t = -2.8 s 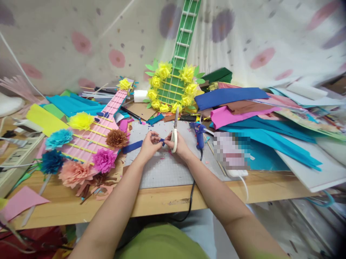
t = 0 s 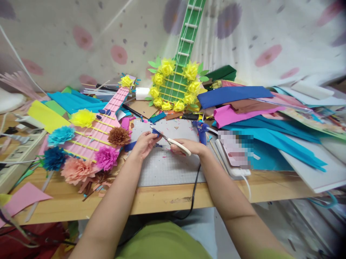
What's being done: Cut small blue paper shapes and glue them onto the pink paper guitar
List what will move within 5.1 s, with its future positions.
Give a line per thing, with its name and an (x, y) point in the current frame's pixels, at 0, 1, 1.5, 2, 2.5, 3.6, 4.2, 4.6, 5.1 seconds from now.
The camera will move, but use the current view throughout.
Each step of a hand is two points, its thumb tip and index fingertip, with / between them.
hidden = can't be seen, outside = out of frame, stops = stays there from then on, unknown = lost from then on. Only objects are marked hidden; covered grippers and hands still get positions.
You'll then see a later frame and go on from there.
white-handled scissors: (172, 142) (176, 145) (175, 134) (172, 136) (171, 137) (171, 136) (168, 141) (168, 141) (171, 141)
small blue paper piece: (157, 133) (156, 135) (159, 135) (162, 139) (161, 140) (154, 129) (153, 128) (153, 128) (155, 131)
left hand: (158, 135)/(154, 134) (159, 141)/(154, 136) (162, 137)/(152, 133) (164, 142)/(155, 135) (164, 142)/(156, 137) (155, 130)/(145, 130) stops
right hand: (168, 149)/(175, 149) (175, 152)/(181, 152) (167, 134)/(169, 139) (165, 141)/(166, 140) (166, 141)/(166, 141) (166, 147)/(171, 146) (164, 148)/(171, 149) (163, 148)/(169, 149) (168, 149)/(175, 149)

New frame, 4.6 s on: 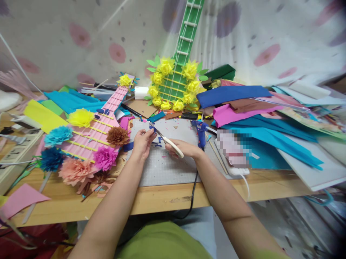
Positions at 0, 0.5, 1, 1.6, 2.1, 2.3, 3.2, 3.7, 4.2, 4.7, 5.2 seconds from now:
white-handled scissors: (167, 140) (170, 141) (174, 142) (176, 143) (175, 145) (175, 145) (175, 130) (177, 130) (179, 129) (183, 127) (185, 127)
small blue paper piece: (152, 128) (154, 130) (155, 133) (155, 134) (155, 134) (155, 134) (162, 139) (162, 140) (165, 137) (169, 134) (171, 133)
left hand: (154, 129)/(145, 131) (155, 131)/(146, 132) (157, 135)/(148, 133) (157, 138)/(149, 134) (157, 138)/(149, 134) (157, 138)/(149, 134) (164, 138)/(152, 138) (164, 139)/(152, 137) (155, 134)/(146, 133) (167, 160)/(168, 148) (163, 132)/(161, 123)
right hand: (163, 148)/(169, 148) (168, 148)/(174, 149) (174, 149)/(178, 149) (175, 150)/(181, 150) (175, 154)/(177, 153) (176, 153)/(177, 152) (163, 140)/(169, 136) (164, 142)/(167, 137) (167, 139)/(172, 135) (172, 136)/(175, 133) (174, 135)/(178, 131)

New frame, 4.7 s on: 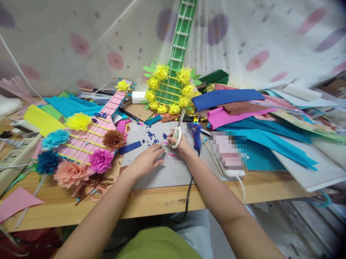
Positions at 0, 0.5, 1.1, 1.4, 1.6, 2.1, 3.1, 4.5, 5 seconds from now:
white-handled scissors: (178, 129) (180, 129) (178, 130) (180, 128) (180, 129) (178, 130) (152, 118) (161, 129) (160, 135)
blue paper strip: (130, 147) (130, 147) (130, 147) (130, 147) (130, 147) (130, 147) (139, 146) (149, 140) (151, 140)
left hand: (162, 162)/(164, 151) (160, 134)/(157, 125) (118, 116)/(105, 104) (117, 118)/(105, 107) (115, 117)/(104, 105) (116, 117)/(105, 105) (142, 140)/(141, 135) (149, 137)/(142, 131) (150, 140)/(150, 132)
right hand: (168, 139)/(171, 136) (169, 137)/(174, 134) (169, 138)/(172, 135) (170, 137)/(172, 134) (169, 137)/(172, 134) (169, 138)/(172, 135) (147, 128)/(153, 124) (152, 140)/(157, 136) (156, 139)/(156, 135)

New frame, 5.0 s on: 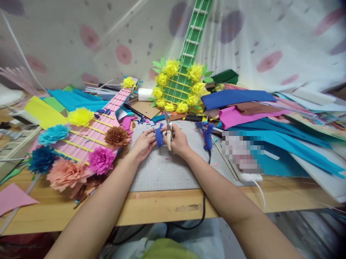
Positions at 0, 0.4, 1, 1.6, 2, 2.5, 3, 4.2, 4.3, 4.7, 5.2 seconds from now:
white-handled scissors: (169, 132) (171, 131) (176, 124) (178, 125) (179, 125) (188, 123) (181, 126) (184, 152) (183, 152) (184, 151) (177, 150)
blue paper strip: (159, 136) (159, 135) (161, 134) (160, 133) (162, 134) (159, 132) (163, 143) (158, 140) (158, 142) stops
left hand: (158, 137)/(157, 129) (157, 137)/(153, 128) (158, 131)/(153, 127) (162, 137)/(156, 126) (161, 137)/(158, 123) (146, 135)/(148, 124) (162, 139)/(159, 129) (158, 146)/(161, 131) (158, 148)/(162, 132) stops
right hand: (164, 136)/(164, 132) (159, 144)/(164, 129) (160, 135)/(167, 131) (164, 131)/(170, 130) (165, 132)/(169, 130) (174, 124)/(179, 124) (170, 131)/(173, 129) (186, 159)/(191, 162) (186, 159)/(191, 162) (188, 159)/(194, 160) (179, 156)/(184, 157)

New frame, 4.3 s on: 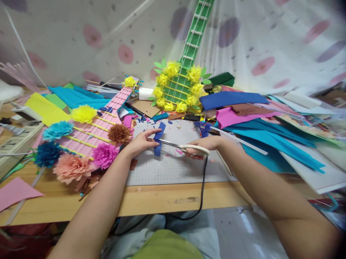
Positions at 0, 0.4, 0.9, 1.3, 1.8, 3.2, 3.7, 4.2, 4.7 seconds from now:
white-handled scissors: (183, 147) (185, 147) (177, 145) (176, 145) (174, 143) (184, 142) stops
blue paper strip: (159, 139) (158, 139) (159, 140) (158, 139) (151, 129) (149, 134) (156, 136) (160, 137) (159, 135)
left hand: (160, 145)/(162, 130) (160, 145)/(161, 129) (160, 147)/(162, 131) (160, 146)/(162, 130) (156, 137)/(151, 119) (150, 130)/(142, 123) (157, 132)/(149, 125) (160, 131)/(156, 130) (160, 133)/(152, 127)
right hand: (186, 154)/(190, 158) (188, 155)/(193, 156) (179, 152)/(184, 154) (179, 151)/(183, 153) (175, 151)/(181, 150) (156, 103)/(160, 99) (158, 137)/(159, 128) (162, 136)/(162, 126) (160, 135)/(162, 127)

